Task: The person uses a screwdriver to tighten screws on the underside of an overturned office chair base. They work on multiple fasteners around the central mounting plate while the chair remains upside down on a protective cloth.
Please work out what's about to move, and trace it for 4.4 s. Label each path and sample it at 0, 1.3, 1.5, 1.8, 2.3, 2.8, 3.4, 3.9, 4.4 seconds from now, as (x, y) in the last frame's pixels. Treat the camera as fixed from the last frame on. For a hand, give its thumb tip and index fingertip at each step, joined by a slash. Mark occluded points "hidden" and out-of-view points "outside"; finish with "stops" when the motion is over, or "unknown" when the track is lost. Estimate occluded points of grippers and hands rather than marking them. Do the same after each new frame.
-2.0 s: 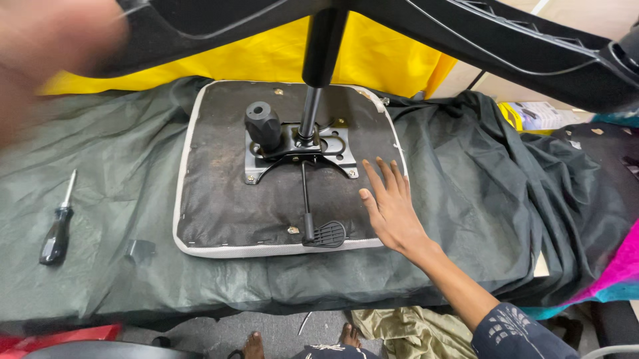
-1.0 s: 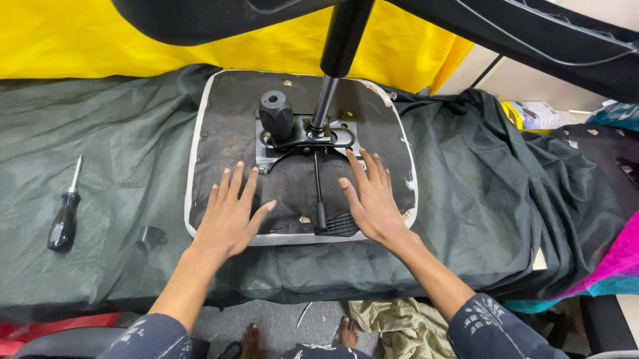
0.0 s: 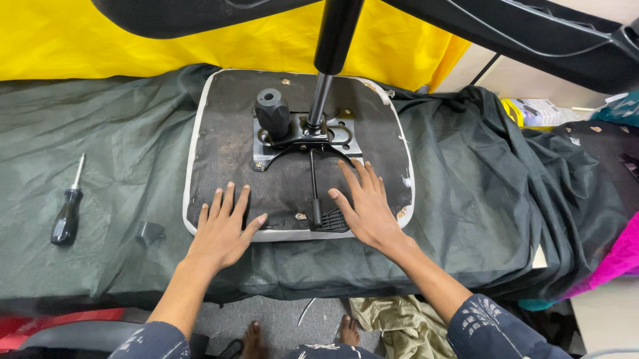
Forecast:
black-handled screwdriver: (71, 205) (71, 205) (71, 205) (71, 205) (71, 205) (75, 201) (92, 210) (151, 200) (264, 214)
left hand: (263, 219)/(244, 187) (227, 237)/(209, 201) (210, 242)/(195, 209) (146, 234)/(129, 212) (116, 223)/(95, 202) (98, 219)/(80, 199) (118, 225)/(94, 216) (165, 200)/(168, 206) (251, 211)/(267, 206)
right hand: (334, 193)/(344, 162) (282, 210)/(285, 170) (244, 224)/(246, 185) (232, 235)/(234, 195) (217, 228)/(226, 184) (214, 220)/(224, 179) (214, 223)/(221, 179) (222, 227)/(219, 184) (284, 232)/(257, 196)

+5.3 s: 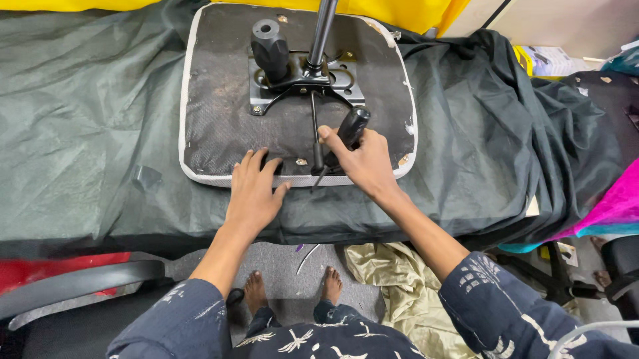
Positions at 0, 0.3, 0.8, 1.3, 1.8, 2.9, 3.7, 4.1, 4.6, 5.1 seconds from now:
black-handled screwdriver: (342, 142) (334, 130) (330, 122) (326, 107) (345, 98) (334, 96) (345, 89) (335, 93) (328, 94) (330, 98)
left hand: (288, 186)/(279, 158) (292, 188)/(287, 155) (295, 194)/(291, 157) (306, 164)/(301, 155) (308, 166)/(301, 157) (306, 167)/(298, 160) (309, 167)/(299, 159) stops
right hand: (325, 131)/(332, 140) (322, 128)/(338, 130) (321, 121)/(338, 110) (310, 127)/(330, 90) (325, 118)/(343, 94) (310, 117)/(321, 81) (321, 109)/(329, 87) (310, 102)/(319, 86) (302, 104)/(312, 87) (302, 106)/(310, 89)

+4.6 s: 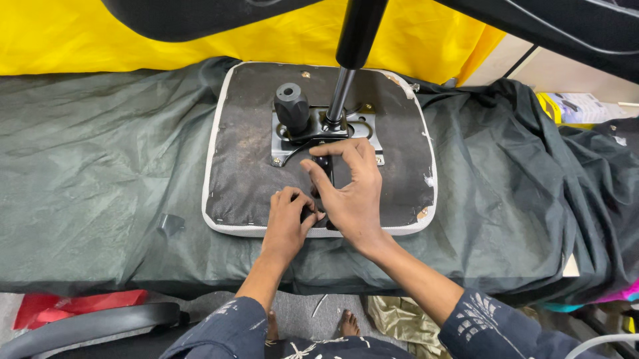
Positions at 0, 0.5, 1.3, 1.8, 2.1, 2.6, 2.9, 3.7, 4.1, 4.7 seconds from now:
left hand: (319, 218)/(310, 208) (320, 219)/(311, 209) (318, 218)/(310, 209) (321, 219)/(310, 210) (320, 221)/(312, 207) (321, 222)/(314, 206) (322, 222)/(314, 204) (321, 221)/(311, 211) (315, 232)/(302, 192) (322, 231)/(304, 181)
right hand: (308, 165)/(318, 150) (308, 167)/(315, 153) (307, 172)/(309, 151) (308, 168)/(308, 152) (305, 168)/(307, 149) (304, 164)/(308, 152) (301, 168)/(313, 156) (318, 167)/(318, 151) (315, 170)/(326, 150) (328, 167)/(328, 150)

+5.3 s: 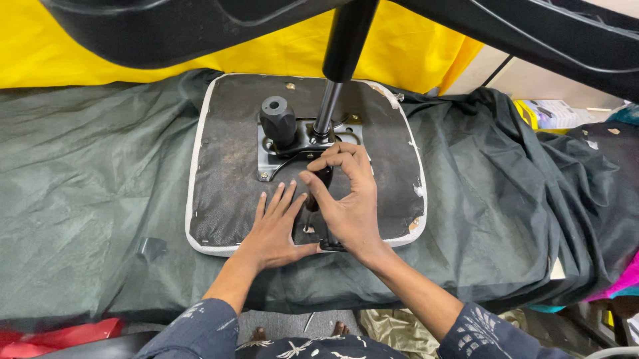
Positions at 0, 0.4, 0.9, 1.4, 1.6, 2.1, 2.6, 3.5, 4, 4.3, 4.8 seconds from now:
left hand: (319, 253)/(300, 193) (318, 247)/(298, 193) (315, 245)/(300, 192) (317, 239)/(297, 192) (316, 237)/(298, 192) (317, 240)/(300, 197) (316, 244)/(302, 198) (308, 234)/(302, 219) (315, 240)/(299, 218) stops
right hand: (306, 175)/(313, 160) (292, 180)/(301, 164) (303, 182)/(314, 165) (301, 182)/(315, 166) (307, 176)/(317, 157) (303, 179)/(315, 159) (306, 178)/(309, 161) (310, 180)/(311, 163) (298, 188)/(309, 167) (308, 184)/(312, 164) (312, 186)/(313, 167)

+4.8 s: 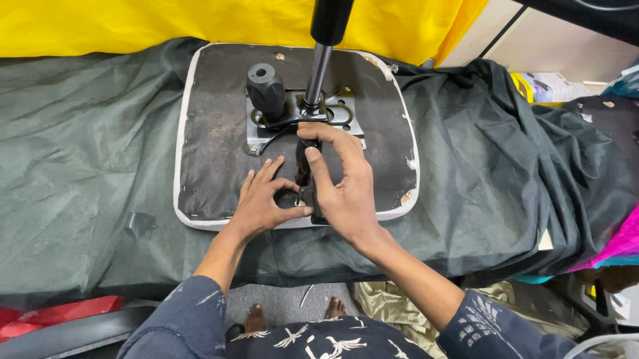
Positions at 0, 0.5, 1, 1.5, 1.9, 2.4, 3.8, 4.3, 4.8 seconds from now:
black-handled screwdriver: (304, 166) (298, 164) (294, 159) (290, 159) (295, 163) (299, 156) (310, 163) (302, 166) (307, 174)
left hand: (309, 216)/(297, 194) (310, 223)/(299, 193) (300, 227)/(301, 191) (302, 219)/(303, 190) (308, 217)/(304, 188) (302, 224)/(302, 192) stops
right hand: (307, 156)/(309, 136) (302, 150)/(300, 131) (295, 147)/(294, 129) (294, 143)/(292, 127) (293, 145)/(301, 131) (292, 145)/(302, 126) (309, 150)/(310, 132) (293, 159)/(298, 138) (297, 161)/(308, 144)

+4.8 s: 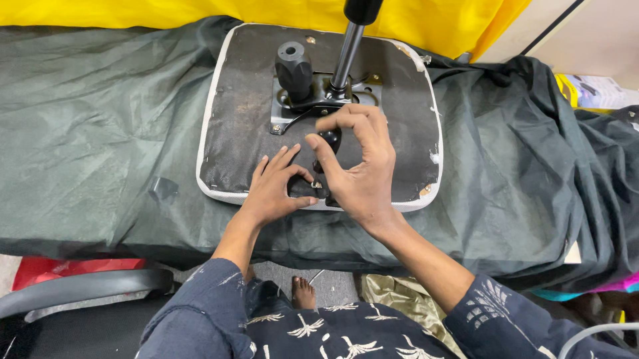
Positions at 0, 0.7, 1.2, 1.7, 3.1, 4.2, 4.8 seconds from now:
left hand: (315, 205)/(309, 185) (312, 196)/(311, 184) stops
right hand: (316, 139)/(328, 122) (310, 139)/(321, 120) (313, 131)/(323, 112) (326, 132)/(330, 109) (325, 134)/(334, 111) (333, 130)/(344, 112) (334, 127)/(334, 107)

